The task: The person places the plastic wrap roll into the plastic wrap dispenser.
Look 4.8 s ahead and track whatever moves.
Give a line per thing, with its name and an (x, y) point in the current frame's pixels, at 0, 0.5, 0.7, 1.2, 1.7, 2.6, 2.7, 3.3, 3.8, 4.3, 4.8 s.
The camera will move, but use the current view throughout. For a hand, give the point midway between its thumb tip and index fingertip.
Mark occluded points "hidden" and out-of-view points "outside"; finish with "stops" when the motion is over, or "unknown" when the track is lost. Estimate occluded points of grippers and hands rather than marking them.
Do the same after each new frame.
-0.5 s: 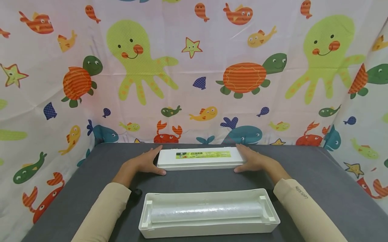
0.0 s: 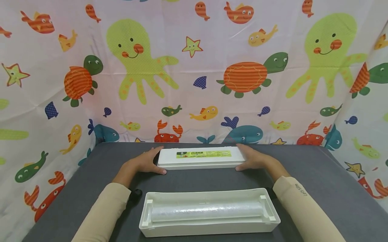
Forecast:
white dispenser lid with green label: (202, 157) (202, 159) (202, 160) (202, 161) (203, 162) (204, 163) (204, 163) (205, 167) (209, 172) (208, 182) (209, 194)
left hand: (167, 158) (166, 160) (166, 162) (165, 162) (164, 164) (162, 165) (162, 166) (160, 170) (161, 174) (158, 183) (157, 196)
right hand: (237, 155) (238, 157) (239, 159) (240, 160) (241, 161) (244, 162) (245, 162) (250, 165) (254, 169) (256, 178) (258, 187)

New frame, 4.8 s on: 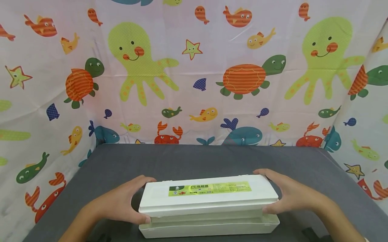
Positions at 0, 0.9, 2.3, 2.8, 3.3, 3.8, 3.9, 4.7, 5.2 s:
white dispenser lid with green label: (209, 194) (209, 203) (208, 207) (209, 208) (209, 208) (210, 205) stops
white dispenser base with plastic wrap roll: (209, 225) (209, 225) (209, 225) (208, 235) (210, 234) (210, 230) stops
left hand: (157, 196) (156, 205) (158, 211) (159, 210) (159, 211) (160, 206) stops
right hand: (257, 188) (258, 196) (254, 203) stops

